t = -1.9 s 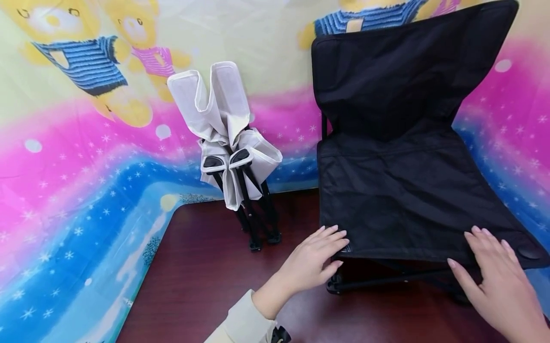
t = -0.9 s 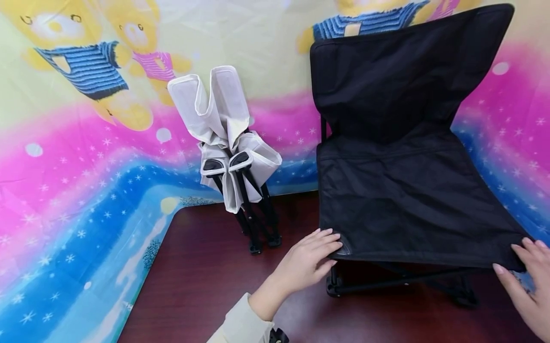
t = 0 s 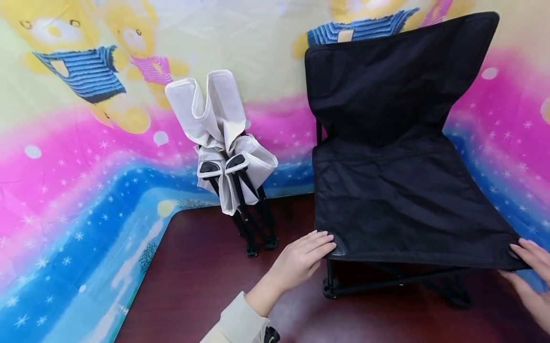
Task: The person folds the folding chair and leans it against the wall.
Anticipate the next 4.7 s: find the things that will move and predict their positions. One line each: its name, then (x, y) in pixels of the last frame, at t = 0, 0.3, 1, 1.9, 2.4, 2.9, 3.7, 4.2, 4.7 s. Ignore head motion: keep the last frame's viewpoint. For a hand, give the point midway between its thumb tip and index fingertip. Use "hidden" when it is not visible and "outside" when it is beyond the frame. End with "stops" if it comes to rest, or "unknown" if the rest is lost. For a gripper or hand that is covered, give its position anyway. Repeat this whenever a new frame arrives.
black folding chair: (395, 157) (396, 159) (394, 160) (390, 166) (388, 171) (385, 172) (374, 172) stops
left hand: (332, 251) (334, 251) (333, 247) (334, 243) (340, 236) (345, 231) unknown
right hand: (517, 254) (522, 253) (514, 251) (504, 246) (492, 239) (472, 231) (430, 219) (422, 214) (417, 212)

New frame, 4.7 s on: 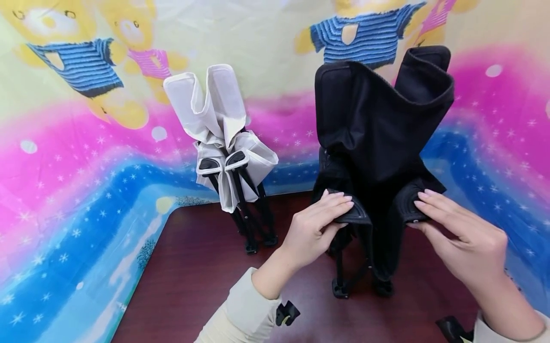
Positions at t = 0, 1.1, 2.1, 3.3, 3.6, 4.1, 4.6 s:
left hand: (353, 213) (362, 209) (367, 205) (369, 204) (368, 206) (358, 202) (338, 208)
right hand: (422, 213) (408, 210) (402, 206) (401, 206) (410, 208) (428, 210) (422, 225)

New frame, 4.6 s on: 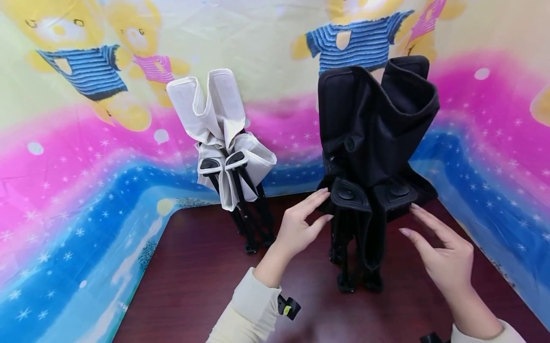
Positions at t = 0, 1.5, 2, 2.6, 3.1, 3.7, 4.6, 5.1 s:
black folding chair: (372, 170) (372, 170) (372, 170) (372, 170) (373, 168) (373, 168) (364, 163) (357, 159)
left hand: (333, 204) (330, 245) (339, 256) (346, 258) (348, 256) (349, 256) (344, 248) (340, 242)
right hand: (412, 218) (396, 243) (396, 252) (389, 254) (388, 254) (387, 255) (378, 246) (371, 240)

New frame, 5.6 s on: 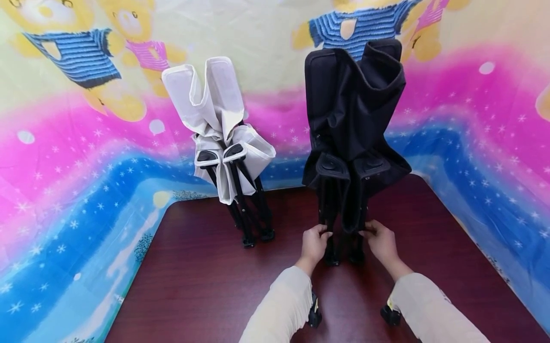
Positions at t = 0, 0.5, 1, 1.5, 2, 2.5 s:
black folding chair: (352, 150) (348, 147) (342, 143) (339, 141) (337, 137) hidden
left hand: (335, 231) (331, 225) (326, 221) (326, 216) (324, 209) unknown
right hand: (365, 229) (362, 223) (358, 218) (355, 213) (353, 208) unknown

